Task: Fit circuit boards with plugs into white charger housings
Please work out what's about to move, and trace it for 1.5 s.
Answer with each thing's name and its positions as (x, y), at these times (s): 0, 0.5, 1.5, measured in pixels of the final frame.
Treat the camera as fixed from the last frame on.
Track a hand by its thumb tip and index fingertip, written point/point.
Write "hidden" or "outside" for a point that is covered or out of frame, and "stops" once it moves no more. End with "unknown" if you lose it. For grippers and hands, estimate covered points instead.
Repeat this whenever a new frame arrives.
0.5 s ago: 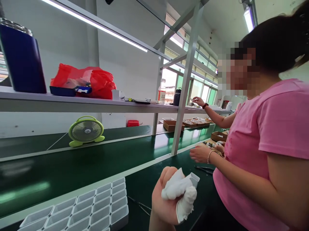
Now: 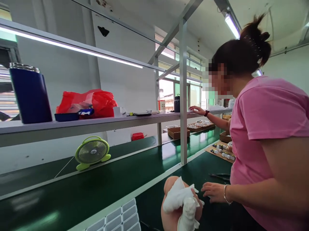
right hand: (214, 196)/(208, 199) (131, 198)/(121, 178) (104, 219)/(84, 222)

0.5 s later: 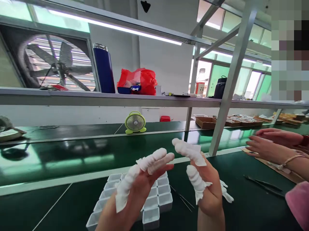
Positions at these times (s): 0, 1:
right hand: (182, 169)/(174, 149) (159, 176)/(149, 172)

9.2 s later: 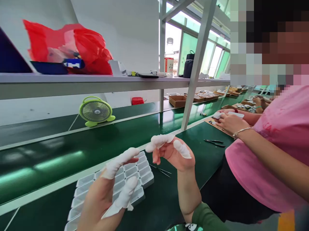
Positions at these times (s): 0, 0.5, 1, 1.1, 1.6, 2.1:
left hand: (133, 174)/(131, 151) (133, 160)/(129, 147) (140, 161)/(138, 150) (133, 162)/(130, 146) (130, 158)/(126, 141) (144, 169)/(133, 141)
right hand: (172, 142)/(148, 145) (162, 140)/(132, 151) (154, 146)/(124, 154) (154, 144)/(121, 153) (133, 177)/(117, 170) (125, 200)/(113, 187)

